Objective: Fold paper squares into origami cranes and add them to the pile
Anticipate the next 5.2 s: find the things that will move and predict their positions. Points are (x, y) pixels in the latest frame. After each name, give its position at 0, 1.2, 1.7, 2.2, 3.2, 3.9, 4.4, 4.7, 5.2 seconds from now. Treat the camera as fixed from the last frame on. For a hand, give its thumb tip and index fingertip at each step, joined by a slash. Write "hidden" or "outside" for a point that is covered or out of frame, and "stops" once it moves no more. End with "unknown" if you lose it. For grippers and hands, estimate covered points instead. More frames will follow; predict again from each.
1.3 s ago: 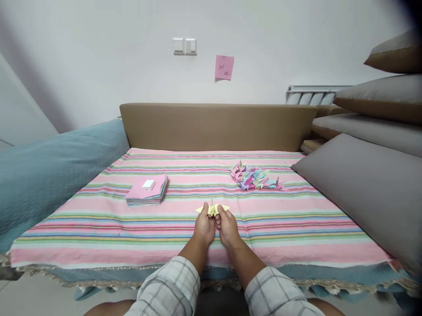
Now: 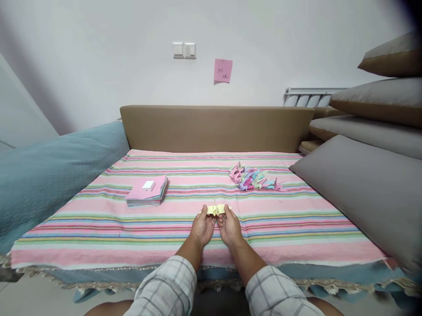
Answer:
yellow origami crane: (216, 210) (217, 209) (216, 211) (245, 199) (245, 194) stops
left hand: (207, 204)/(213, 207) (205, 205)/(207, 209) (208, 206)/(209, 209) (201, 203)/(208, 209) (202, 203)/(209, 209) (203, 203)/(209, 209) (210, 208)/(210, 212) (161, 188)/(160, 187) (151, 202)/(153, 190)
right hand: (226, 204)/(222, 210) (234, 205)/(231, 208) (222, 209)/(223, 209) (252, 198)/(252, 199) (252, 192)/(251, 195) (262, 193)/(258, 195) (224, 215)/(221, 215) (226, 217)/(223, 218) (225, 217)/(223, 218)

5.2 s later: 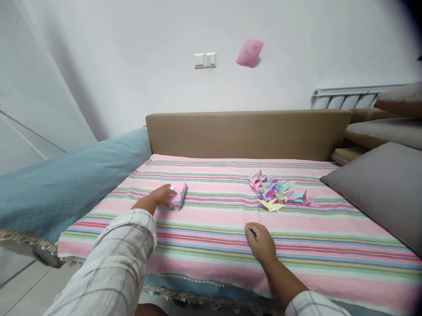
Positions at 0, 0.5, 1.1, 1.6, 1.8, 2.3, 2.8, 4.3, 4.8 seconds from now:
pink paper square: (175, 191) (176, 190) (176, 190) (179, 187) (184, 183) (200, 171) (239, 226) (234, 219) (234, 219)
left hand: (172, 206)/(175, 194) (172, 200)/(173, 192) (176, 193)/(174, 194) (171, 184)/(171, 185) unknown
right hand: (248, 229)/(245, 230) (248, 228)/(245, 230) (248, 228)/(245, 230) (248, 228)/(245, 230) (248, 228)/(245, 230) (249, 228)/(246, 229) (250, 235)/(243, 224) (254, 228)/(258, 235) (252, 228)/(254, 225)

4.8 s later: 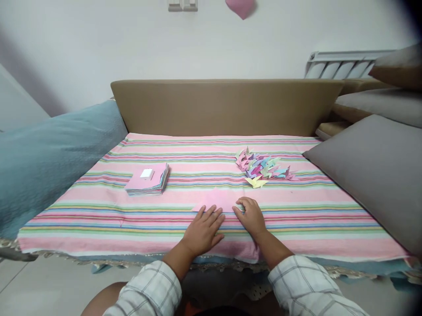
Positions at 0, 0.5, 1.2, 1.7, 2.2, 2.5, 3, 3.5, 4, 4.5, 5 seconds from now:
pink paper square: (216, 202) (216, 202) (219, 201) (217, 203) (216, 203) (217, 202) (217, 206) (217, 214) (217, 211) (220, 206) (220, 209)
right hand: (235, 207)/(236, 204) (228, 223)/(221, 214) (246, 205)/(242, 204) (237, 209)/(234, 210) (236, 209)/(233, 210) (234, 211)/(233, 206) (236, 212)/(232, 207) (236, 210)/(234, 208) (238, 208)/(236, 206) (241, 207)/(236, 209) (240, 209)/(235, 202)

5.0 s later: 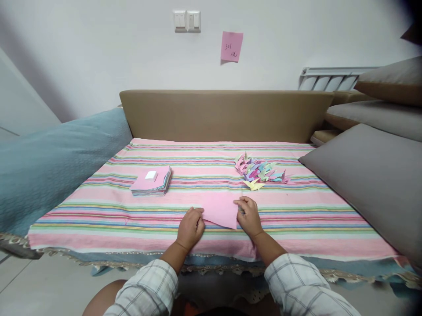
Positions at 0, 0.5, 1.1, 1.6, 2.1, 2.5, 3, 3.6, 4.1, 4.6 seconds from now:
left hand: (199, 220)/(204, 218) (202, 220)/(208, 214) (199, 216)/(203, 215) (202, 211)/(199, 216) (200, 213)/(201, 206) (216, 235)/(222, 222) stops
right hand: (238, 210)/(233, 203) (239, 216)/(233, 213) (235, 213)/(233, 213) (234, 209)/(237, 213) (234, 209)/(238, 212) (233, 209)/(238, 212) (232, 214)/(231, 209) (226, 222)/(223, 216) (237, 208)/(236, 213) (245, 205)/(240, 207)

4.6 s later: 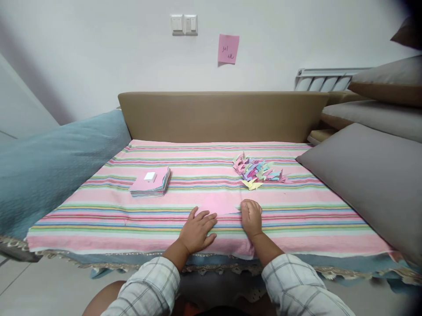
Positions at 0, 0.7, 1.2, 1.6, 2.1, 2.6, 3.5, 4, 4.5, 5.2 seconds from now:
left hand: (216, 236)/(219, 222) (211, 230)/(212, 222) (195, 222)/(197, 220) (203, 216)/(200, 208) (199, 217)/(200, 212) (193, 219)/(199, 221) (193, 217)/(198, 212) (202, 230)/(208, 220) (204, 226)/(208, 222) (195, 221)/(203, 218)
right hand: (243, 204)/(239, 206) (230, 212)/(227, 214) (231, 212)/(228, 214) (231, 213)/(228, 209) (231, 212)/(230, 204) (237, 215)/(232, 215) (238, 211)/(231, 210) (234, 207)/(231, 208) (235, 207)/(230, 208) (233, 210)/(227, 206)

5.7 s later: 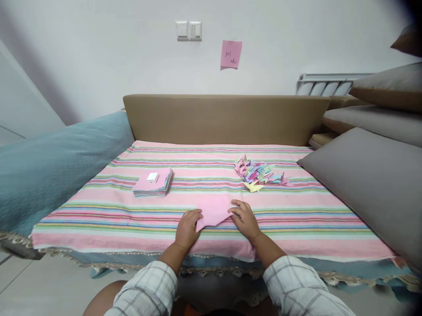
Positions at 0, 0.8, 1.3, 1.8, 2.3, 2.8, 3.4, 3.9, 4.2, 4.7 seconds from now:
left hand: (201, 221)/(204, 219) (201, 214)/(198, 221) (201, 213)/(199, 216) (215, 233)/(217, 217) (216, 235)/(218, 217) (206, 222)/(206, 220) (203, 215)/(198, 209) (199, 216)/(200, 209) (198, 217)/(200, 216) (195, 219)/(201, 222)
right hand: (232, 214)/(227, 212) (231, 213)/(232, 216) (231, 213)/(234, 217) (230, 213)/(230, 208) (224, 227)/(220, 218) (230, 216)/(230, 220) (233, 212)/(232, 210) (234, 211)/(231, 207) (234, 211)/(232, 205) (240, 211)/(232, 213)

